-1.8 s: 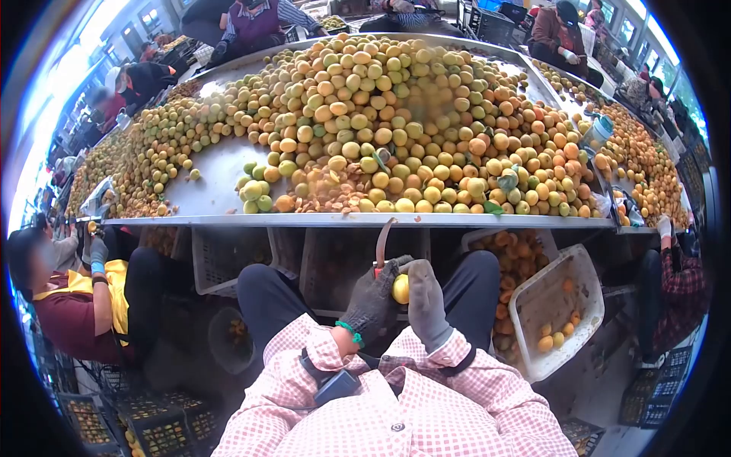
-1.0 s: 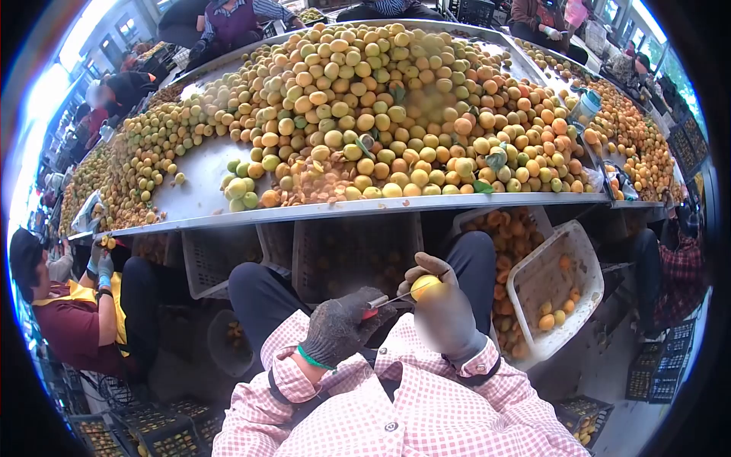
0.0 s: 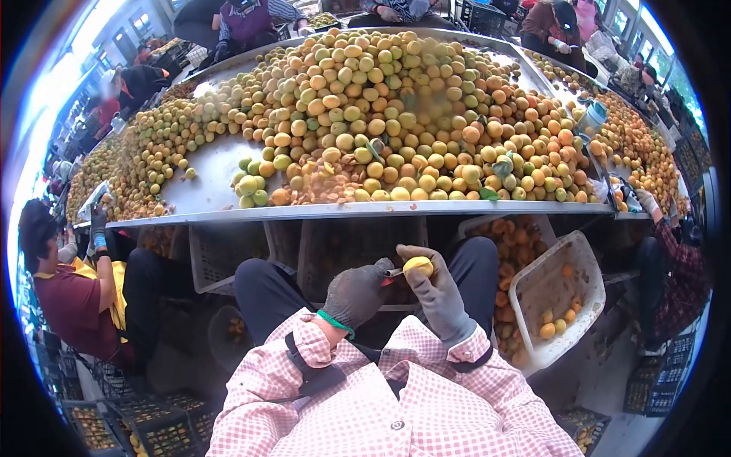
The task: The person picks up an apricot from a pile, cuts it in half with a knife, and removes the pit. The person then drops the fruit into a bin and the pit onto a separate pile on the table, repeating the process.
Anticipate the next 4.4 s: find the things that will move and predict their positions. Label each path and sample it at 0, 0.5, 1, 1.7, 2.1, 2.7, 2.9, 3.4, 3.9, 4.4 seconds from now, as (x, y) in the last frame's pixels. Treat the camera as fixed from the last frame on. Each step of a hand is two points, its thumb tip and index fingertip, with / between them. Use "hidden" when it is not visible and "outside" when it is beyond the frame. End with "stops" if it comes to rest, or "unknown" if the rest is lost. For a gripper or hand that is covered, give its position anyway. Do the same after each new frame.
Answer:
red-handled curved knife: (391, 274) (376, 287) (400, 283) (398, 291) (376, 257) (373, 257) (366, 245) (352, 239) (322, 247) (318, 250)
yellow apricot: (418, 268) (430, 265) (414, 294) (419, 287) (399, 273) (390, 286) (396, 265) (404, 265) (379, 317) (392, 306)
left hand: (387, 281)/(390, 270) (380, 299)/(377, 290) (414, 313)/(403, 260) (425, 293)/(425, 268) (392, 254)/(403, 253) (413, 278)/(405, 260) (373, 242)/(394, 247) (362, 246)/(347, 229) (348, 257)/(367, 251) (316, 228)/(336, 219)
right hand: (409, 271)/(409, 250) (453, 258)/(424, 248) (422, 269)/(404, 279) (423, 273)/(415, 281) (403, 257)/(406, 264) (391, 270)/(397, 275) (420, 233)/(404, 246) (400, 260)/(399, 257) (375, 296)/(360, 300) (377, 311)/(379, 303)

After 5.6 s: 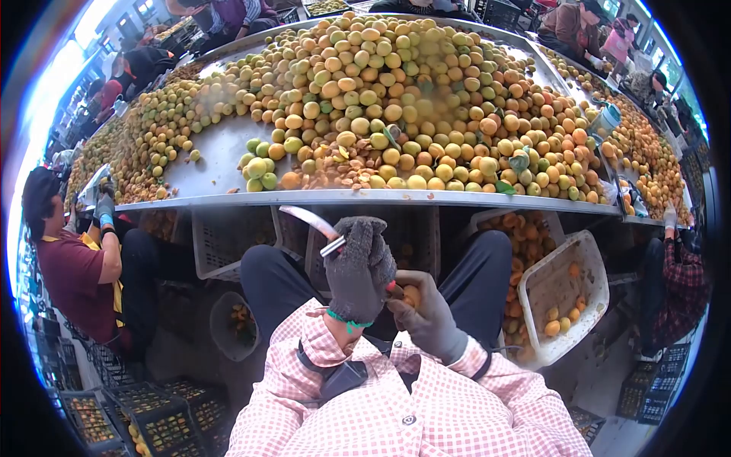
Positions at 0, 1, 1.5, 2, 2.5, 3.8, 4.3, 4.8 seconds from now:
red-handled curved knife: (340, 242) (352, 228) (306, 253) (314, 257) (326, 246) (393, 279) (404, 310) (411, 286)
yellow apricot: (409, 297) (401, 287) (378, 249) hidden hidden hidden hidden hidden
orange-yellow apricot: hidden hidden hidden (421, 149) (418, 158) (443, 293) (431, 306) (430, 293)
left hand: (364, 226)/(376, 227) (367, 207)/(377, 213) (307, 224)/(320, 226) (324, 240)/(331, 245) (348, 242)/(349, 244) (402, 309)/(398, 288) (406, 329)/(403, 307) (418, 314)/(419, 293)
right hand: (395, 300)/(402, 279) (395, 293)/(393, 276) (385, 224)/(378, 229) (414, 150)/(426, 131) (421, 163)/(420, 142) (434, 314)/(426, 281) (417, 325)/(412, 292) (418, 302)/(423, 278)

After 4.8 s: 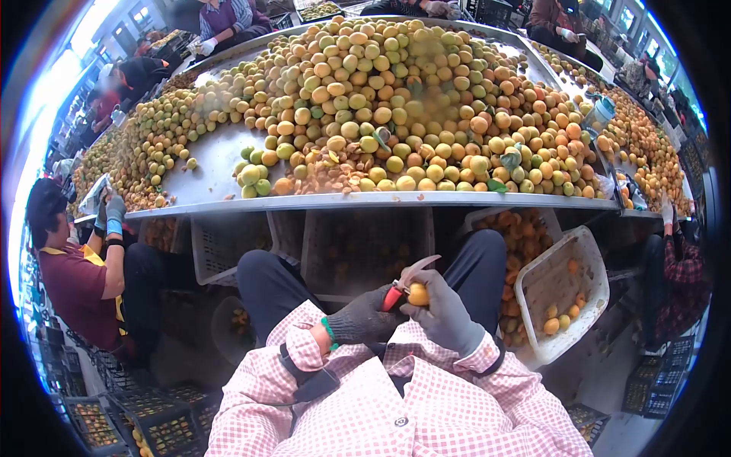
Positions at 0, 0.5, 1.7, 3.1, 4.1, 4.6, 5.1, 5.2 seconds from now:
red-handled curved knife: (400, 287) (396, 273) (394, 288) (390, 293) (390, 263) (386, 270) (398, 265) (411, 280)
orange-yellow apricot: (418, 294) (441, 280) (432, 265) (428, 282) (414, 282) (415, 280) (405, 275) (407, 275)
left hand: (407, 315)/(409, 294) (400, 299)/(395, 266) (389, 296)/(388, 280) (380, 298)/(386, 274) (413, 297)/(389, 254) (416, 296)/(412, 266) (422, 293)/(413, 237) (424, 299)/(424, 245)
right hand: (407, 303)/(410, 279) (431, 290)/(430, 255) (412, 278)/(411, 250) (408, 300)/(411, 268) (425, 258)/(407, 264) (433, 262)/(424, 248) (390, 278)/(404, 253) (392, 284)/(405, 256)

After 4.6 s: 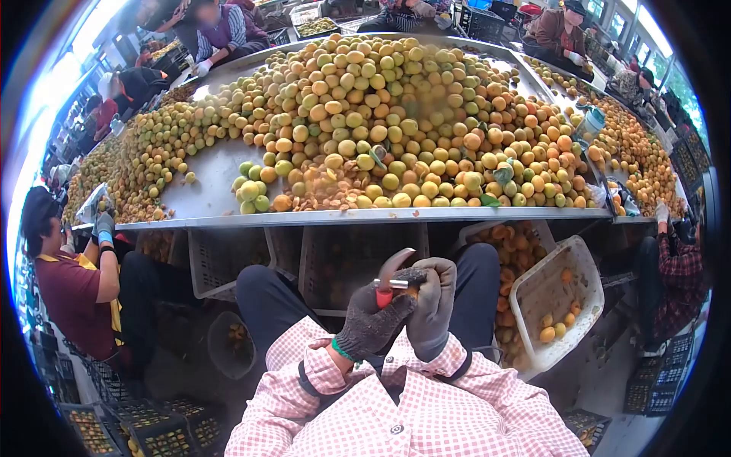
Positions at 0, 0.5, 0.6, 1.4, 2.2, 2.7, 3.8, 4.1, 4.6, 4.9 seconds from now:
red-handled curved knife: (385, 283) (396, 279) (409, 293) (419, 307) (346, 244) (377, 262) (335, 253) (337, 256) (328, 257) (322, 256)
orange-yellow apricot: (412, 292) (403, 288) (405, 288) (419, 289) (413, 271) (406, 296) (386, 319) (398, 316) stops
left hand: (414, 307)/(409, 279) (420, 304)/(410, 251) (421, 310)/(421, 259) (420, 311)/(435, 266) (356, 240)/(387, 242) (381, 274)/(365, 241) (354, 258)/(375, 267) (365, 261)/(386, 265) (347, 252)/(359, 261) (338, 251)/(356, 268)
right hand: (429, 275)/(421, 262) (389, 291)/(401, 267) (390, 297)/(403, 270) (398, 291)/(406, 265) (418, 259)/(407, 254) (399, 282)/(393, 276) (380, 319)/(376, 306) (387, 320)/(387, 305) (389, 320)/(386, 297) (388, 321)/(385, 298)

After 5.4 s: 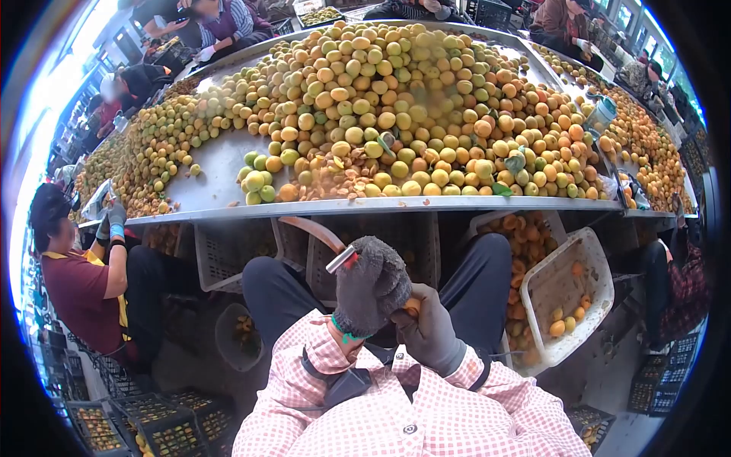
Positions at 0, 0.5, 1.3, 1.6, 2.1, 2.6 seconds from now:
red-handled curved knife: (346, 255) (312, 238) (304, 262) (326, 260) (384, 286) (401, 298)
orange-yellow apricot: (411, 306) (408, 284) hidden hidden hidden hidden
yellow-green apricot: (484, 168) (484, 168) (484, 168) (457, 215) (405, 292) (413, 294)
left hand: (371, 253)/(385, 263) (319, 231)/(343, 242) (310, 253)/(322, 264) (343, 258)/(348, 267) (389, 301)/(378, 281) (397, 324)/(397, 296)
right hand: (394, 313)/(403, 291) (422, 252)/(396, 271) (396, 186)/(401, 174) (481, 177)/(479, 164) (388, 277)/(382, 276) (392, 315)/(401, 281)

